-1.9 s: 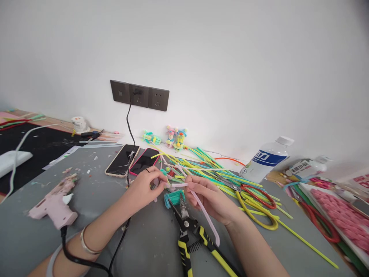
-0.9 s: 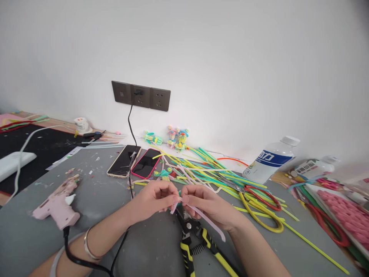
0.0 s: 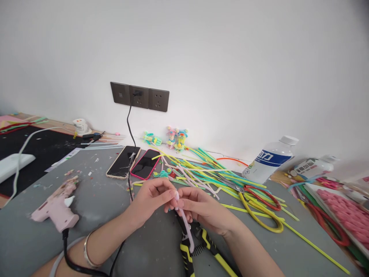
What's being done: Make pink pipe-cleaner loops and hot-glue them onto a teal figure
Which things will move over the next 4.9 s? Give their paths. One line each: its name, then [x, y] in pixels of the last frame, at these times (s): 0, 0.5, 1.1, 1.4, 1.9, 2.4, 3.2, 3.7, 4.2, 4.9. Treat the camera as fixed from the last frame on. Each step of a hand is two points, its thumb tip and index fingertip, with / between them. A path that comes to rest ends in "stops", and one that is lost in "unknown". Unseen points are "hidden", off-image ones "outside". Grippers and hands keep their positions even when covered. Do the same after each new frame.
pink pipe cleaner: [183, 215] [190, 209] [174, 189] [176, 193] [178, 211] [179, 194] [179, 200] [181, 190] [182, 192] [179, 204]
left hand: [179, 190]/[174, 199] [177, 190]/[166, 204] [171, 181]/[167, 196] [177, 187]/[170, 201] [181, 215]/[175, 218] [180, 199]/[173, 205] [173, 180]/[170, 188] [175, 184]/[174, 185] [177, 193]/[173, 195] [183, 210]/[178, 217]
right hand: [175, 201]/[176, 208] [175, 201]/[178, 206] [176, 190]/[177, 192] [179, 191]/[179, 197] [177, 216]/[179, 214] [180, 192]/[184, 191] [178, 196]/[172, 197] [183, 191]/[178, 193] [183, 191]/[180, 194] [176, 203]/[179, 211]

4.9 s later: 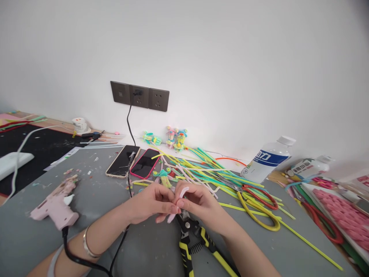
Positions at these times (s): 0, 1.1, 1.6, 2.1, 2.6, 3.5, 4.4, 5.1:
pink pipe cleaner: [178, 202] [174, 195] [175, 196] [176, 196] [177, 193] [177, 188] stops
left hand: [182, 208]/[177, 215] [176, 186]/[172, 194] [176, 188]/[172, 194] [174, 188]/[170, 191] [177, 192]/[175, 193] [175, 189]/[175, 194] [175, 194]/[175, 195] [178, 191]/[171, 196]
right hand: [176, 201]/[179, 209] [178, 193]/[181, 200] [176, 197]/[177, 201] [174, 203]/[174, 200] [179, 193]/[178, 194] [179, 187]/[178, 190] [180, 185]/[178, 191] [179, 192]/[176, 192]

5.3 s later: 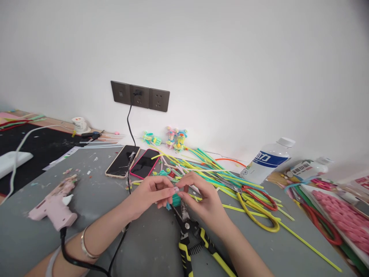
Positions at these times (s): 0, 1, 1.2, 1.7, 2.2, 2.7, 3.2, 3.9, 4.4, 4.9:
pink pipe cleaner: [176, 189] [178, 190] [177, 195] [174, 195] [175, 197] [175, 202] [178, 203] [180, 192] [180, 188] [176, 191]
left hand: [178, 189]/[173, 196] [178, 190]/[180, 196] [177, 192]/[178, 197] [179, 198]/[178, 197] [180, 200]/[177, 199] [178, 203]/[174, 206] [180, 204]/[169, 197] [174, 179]/[175, 184] [177, 194]/[176, 184] [176, 192]/[176, 192]
right hand: [179, 191]/[177, 191] [181, 188]/[181, 193] [181, 195]/[183, 201] [181, 198]/[183, 204] [178, 201]/[180, 211] [175, 207]/[179, 204] [174, 206]/[178, 208] [182, 189]/[181, 194] [177, 190]/[177, 189] [176, 189]/[176, 193]

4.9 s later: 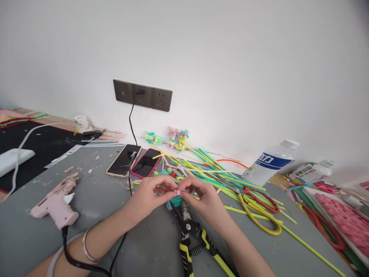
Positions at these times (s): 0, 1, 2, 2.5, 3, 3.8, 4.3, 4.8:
pink pipe cleaner: [178, 192] [177, 190] [174, 197] [174, 203] [175, 194] [172, 191] [177, 200] [176, 192]
left hand: [177, 192]/[178, 192] [180, 193]/[176, 191] [179, 195]/[175, 195] [181, 206]/[169, 202] [179, 191]/[177, 185] [175, 188]/[171, 187] [182, 200]/[177, 199] [182, 196]/[179, 195]
right hand: [178, 190]/[178, 194] [179, 191]/[177, 196] [179, 191]/[178, 200] [178, 192]/[182, 202] [182, 188]/[187, 199] [182, 191]/[184, 200] [181, 191]/[185, 201] [182, 189]/[187, 197]

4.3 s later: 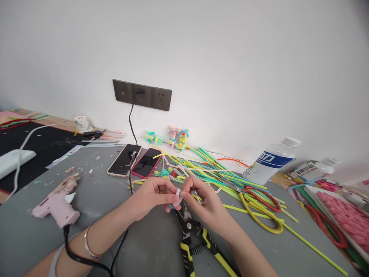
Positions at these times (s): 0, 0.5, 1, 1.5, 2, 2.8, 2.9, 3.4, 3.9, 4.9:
pink pipe cleaner: [178, 199] [176, 192] [175, 189] [177, 197] [178, 214] [175, 228] [177, 221] [181, 194] [180, 197] [182, 191]
left hand: [183, 199]/[178, 198] [183, 196]/[180, 194] [182, 192]/[181, 189] [185, 200]/[180, 207] [184, 223]/[181, 228] [178, 249]/[176, 254] [183, 233]/[179, 239] [185, 200]/[182, 210] [181, 202]/[172, 215] [182, 198]/[184, 200]
right hand: [182, 190]/[186, 200] [182, 188]/[187, 196] [184, 186]/[190, 195] [181, 189]/[188, 199] [184, 210]/[180, 212] [177, 227]/[184, 228] [179, 214]/[185, 216] [185, 193]/[190, 198] [182, 194]/[186, 198] [190, 185]/[194, 189]

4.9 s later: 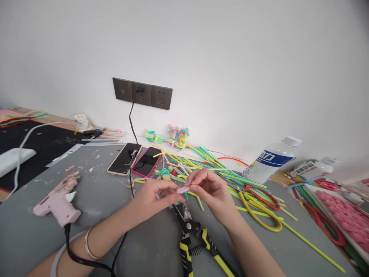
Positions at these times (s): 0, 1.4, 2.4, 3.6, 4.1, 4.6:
pink pipe cleaner: [183, 189] [182, 202] [180, 189] [177, 189] [177, 191] [177, 187]
left hand: [182, 196]/[184, 198] [180, 200]/[180, 206] [177, 191]/[177, 195] [176, 190]/[176, 196] [180, 192]/[163, 193] [177, 183]/[177, 183]
right hand: [191, 183]/[194, 188] [185, 197]/[186, 201] [181, 187]/[183, 187] [180, 188]/[176, 191] [179, 188]/[179, 195] [195, 172]/[191, 175]

